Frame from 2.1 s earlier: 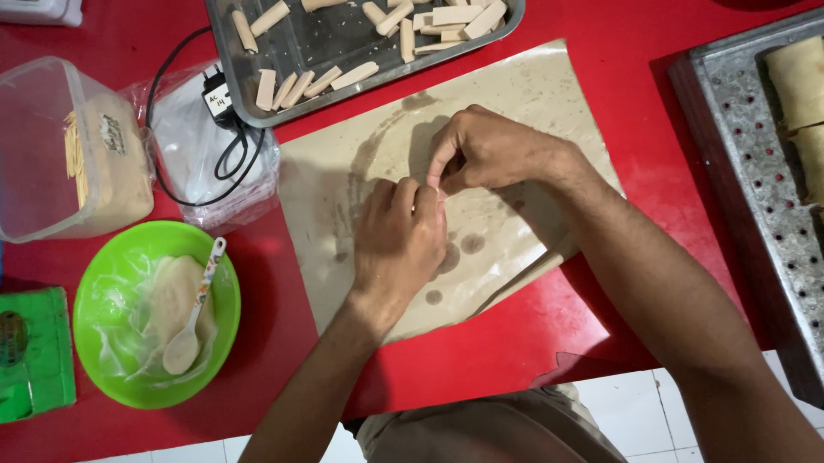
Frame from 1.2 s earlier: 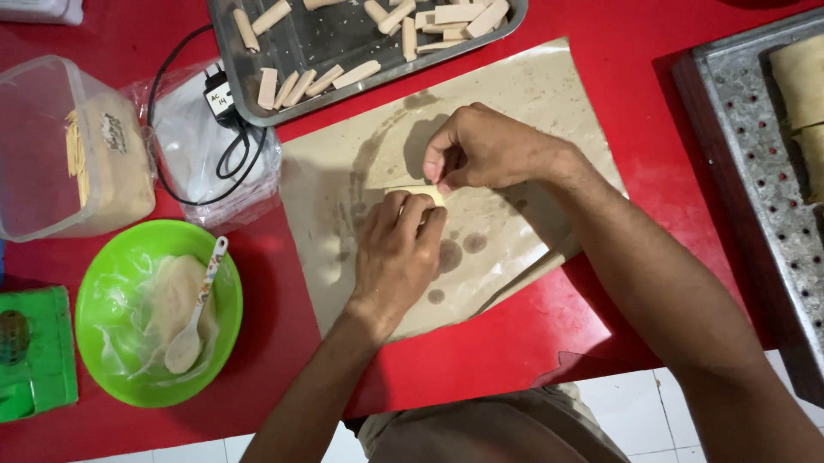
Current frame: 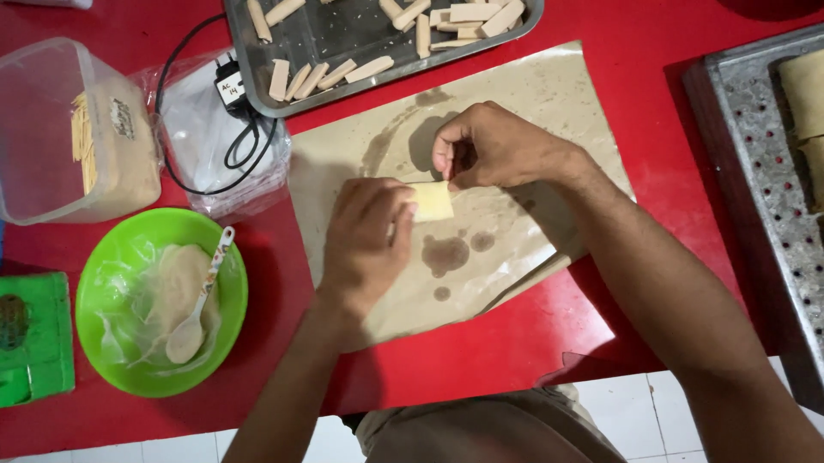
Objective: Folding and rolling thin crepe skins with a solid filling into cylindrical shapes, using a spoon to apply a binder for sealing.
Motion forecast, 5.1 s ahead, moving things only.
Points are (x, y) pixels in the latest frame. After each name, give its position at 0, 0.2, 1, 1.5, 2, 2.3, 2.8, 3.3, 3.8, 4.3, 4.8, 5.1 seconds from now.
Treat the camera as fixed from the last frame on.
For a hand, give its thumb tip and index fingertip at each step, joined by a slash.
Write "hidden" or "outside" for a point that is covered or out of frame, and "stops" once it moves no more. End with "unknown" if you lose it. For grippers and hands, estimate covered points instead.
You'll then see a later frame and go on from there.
pale yellow crepe roll: (427, 202) (421, 203) (417, 204) (414, 207) stops
left hand: (411, 201)/(411, 196) (380, 200)/(385, 183) (386, 203)/(398, 184) (390, 219)/(388, 191) (386, 217)/(381, 191) (390, 216)/(382, 187) (395, 212)/(381, 190) (391, 212)/(384, 192) (392, 212)/(384, 195) (397, 218)/(385, 194) (397, 221)/(390, 199) (402, 213)/(394, 194)
right hand: (450, 190)/(445, 177) (451, 191)/(445, 176) (432, 200)/(428, 185) (404, 217)/(393, 197) (399, 223)/(386, 204) (400, 225)/(390, 207) (402, 227)/(395, 206) (402, 230)/(393, 208) (407, 227)/(396, 207) (403, 230)/(391, 209) (422, 225)/(414, 196) (421, 229)/(416, 205)

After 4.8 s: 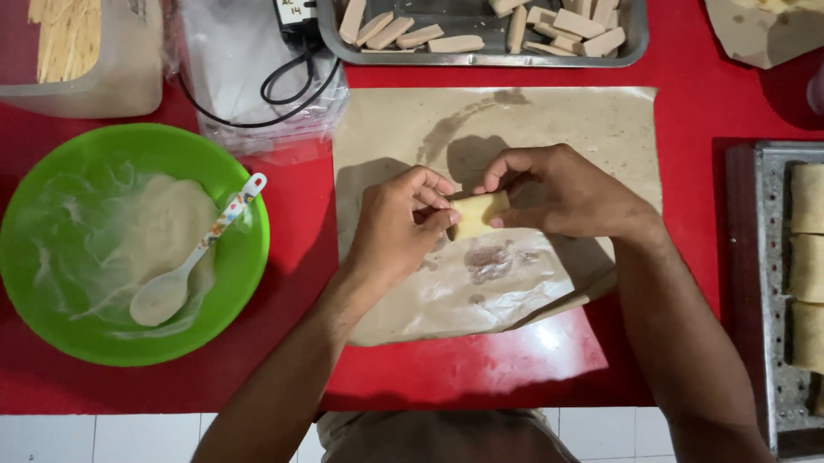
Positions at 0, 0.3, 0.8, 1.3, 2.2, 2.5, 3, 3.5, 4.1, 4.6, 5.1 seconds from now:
pale yellow crepe roll: (479, 213) (479, 213) (479, 213) (480, 214) (481, 214) (479, 210) (479, 203) (459, 190) (446, 168) (453, 167) (460, 163)
left hand: (452, 216)/(450, 191) (468, 211)/(461, 187) (466, 220)/(466, 193) (470, 226)/(465, 197) (462, 231)/(459, 194) (467, 227)/(460, 194) (462, 216)/(473, 184) (451, 198)/(436, 165) (447, 183)/(418, 139) (453, 183)/(422, 139) (444, 180)/(414, 136)
right hand: (488, 228)/(485, 196) (486, 233)/(485, 206) (489, 239)/(485, 205) (486, 237)/(482, 209) (517, 192)/(511, 185) (495, 227)/(496, 206) (489, 220)/(491, 179) (474, 217)/(481, 210) (483, 192)/(515, 124) (480, 172)/(515, 113) (486, 165)/(511, 117)

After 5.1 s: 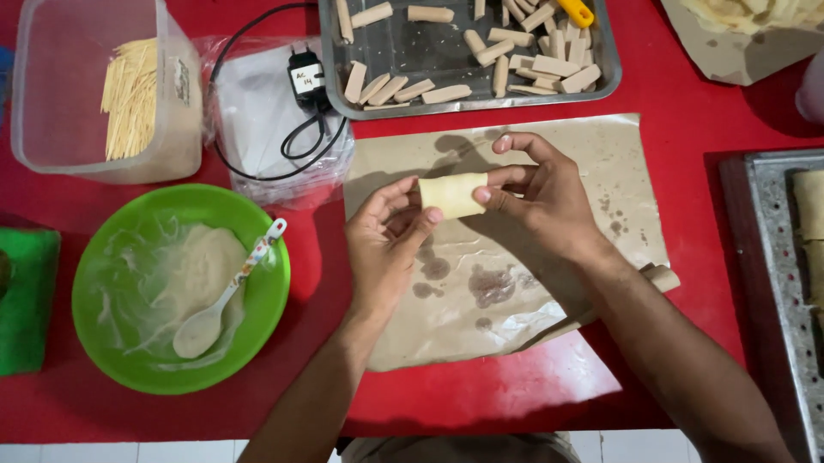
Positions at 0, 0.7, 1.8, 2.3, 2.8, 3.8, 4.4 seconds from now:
pale yellow crepe roll: (453, 195) (458, 218) stops
left hand: (439, 212)/(411, 175) (443, 238)/(416, 188) (446, 245)/(429, 200) (448, 245)/(432, 204) (449, 245)/(431, 201) (449, 239)/(434, 200) (452, 238)/(430, 197)
right hand: (477, 196)/(496, 152) (495, 221)/(499, 180) (483, 236)/(494, 209) (482, 238)/(493, 210) (486, 240)/(499, 212) (484, 235)/(507, 204) (486, 237)/(514, 211)

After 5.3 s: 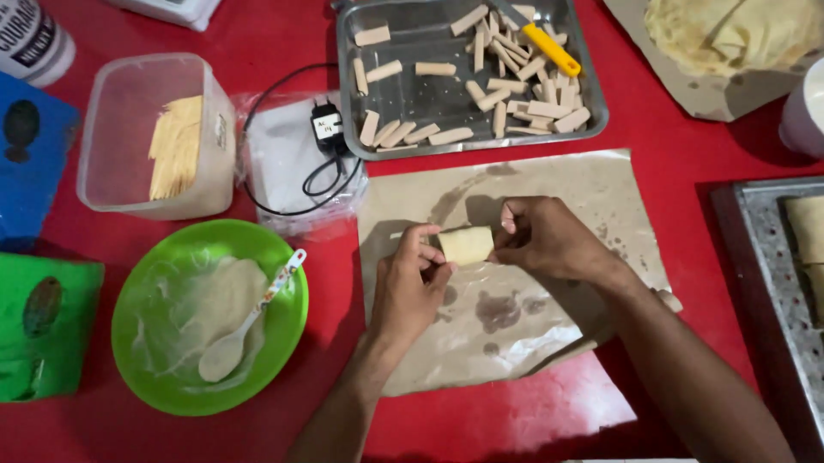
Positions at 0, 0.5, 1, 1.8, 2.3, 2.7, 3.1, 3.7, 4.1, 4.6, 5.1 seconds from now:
left hand: (449, 267)/(438, 229) (450, 250)/(427, 221) (453, 244)/(432, 215) (449, 245)/(432, 219) (454, 274)/(431, 231) (453, 275)/(435, 232) (453, 273)/(437, 232) (453, 273)/(438, 233) (446, 254)/(424, 225) (446, 239)/(426, 212) (420, 235)/(408, 211)
right hand: (491, 262)/(505, 239) (491, 244)/(512, 223) (492, 234)/(509, 223) (492, 233)/(507, 222) (494, 236)/(507, 225) (489, 233)/(503, 226) (489, 233)/(503, 226) (490, 233)/(504, 226) (491, 234)/(503, 223) (489, 234)/(499, 224) (486, 230)/(497, 219)

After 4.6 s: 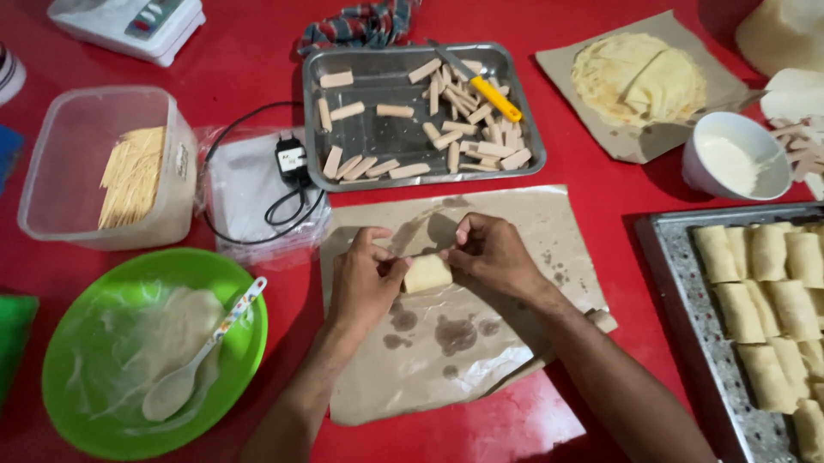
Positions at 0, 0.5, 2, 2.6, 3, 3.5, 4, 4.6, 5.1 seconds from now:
left hand: (408, 259)/(389, 235) (384, 256)/(372, 233) (410, 296)/(398, 253) (407, 297)/(394, 252) (408, 300)/(395, 254) (401, 302)/(388, 251) (417, 302)/(404, 251) (410, 294)/(418, 263) (412, 278)/(417, 257)
right hand: (448, 255)/(457, 245) (445, 251)/(455, 241) (452, 289)/(471, 272) (452, 286)/(474, 268) (452, 290)/(473, 273) (465, 289)/(481, 270) (445, 296)/(444, 256) (429, 295)/(427, 252) (426, 275)/(425, 259)

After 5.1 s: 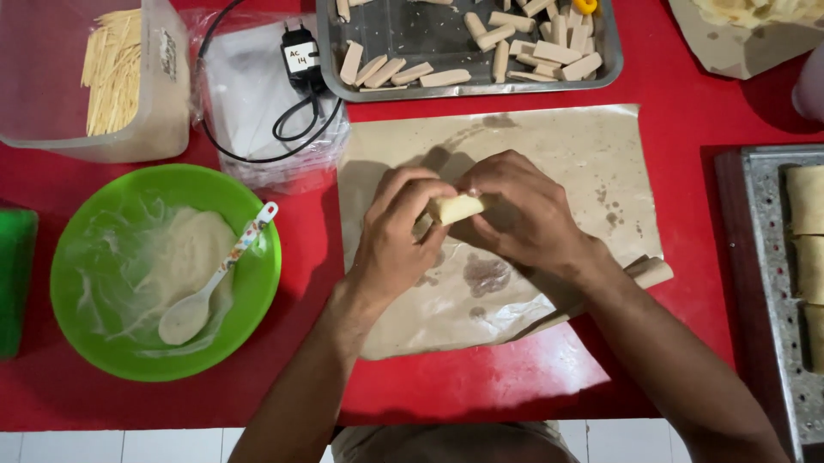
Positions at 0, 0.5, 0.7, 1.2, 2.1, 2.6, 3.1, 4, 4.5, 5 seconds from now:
pale yellow crepe roll: (461, 207) (468, 212) (469, 209) (477, 212) (477, 211) (462, 202) (447, 227) (465, 272) (468, 264) (475, 239)
left hand: (444, 211)/(454, 188) (447, 204)/(465, 206) (447, 210)/(461, 210) (457, 219)/(464, 228) (484, 225)/(455, 180) (477, 213)/(455, 181) (440, 208)/(429, 226) (449, 262)/(475, 261) (471, 286)/(476, 253) (458, 225)/(464, 211)
right hand: (463, 209)/(463, 191) (468, 215)/(473, 199) (473, 215)/(487, 199) (489, 228)/(505, 213) (469, 220)/(495, 195) (454, 223)/(478, 194) (538, 151)/(534, 201) (478, 281)/(487, 210) (532, 182)/(515, 192) (467, 267)/(480, 212)

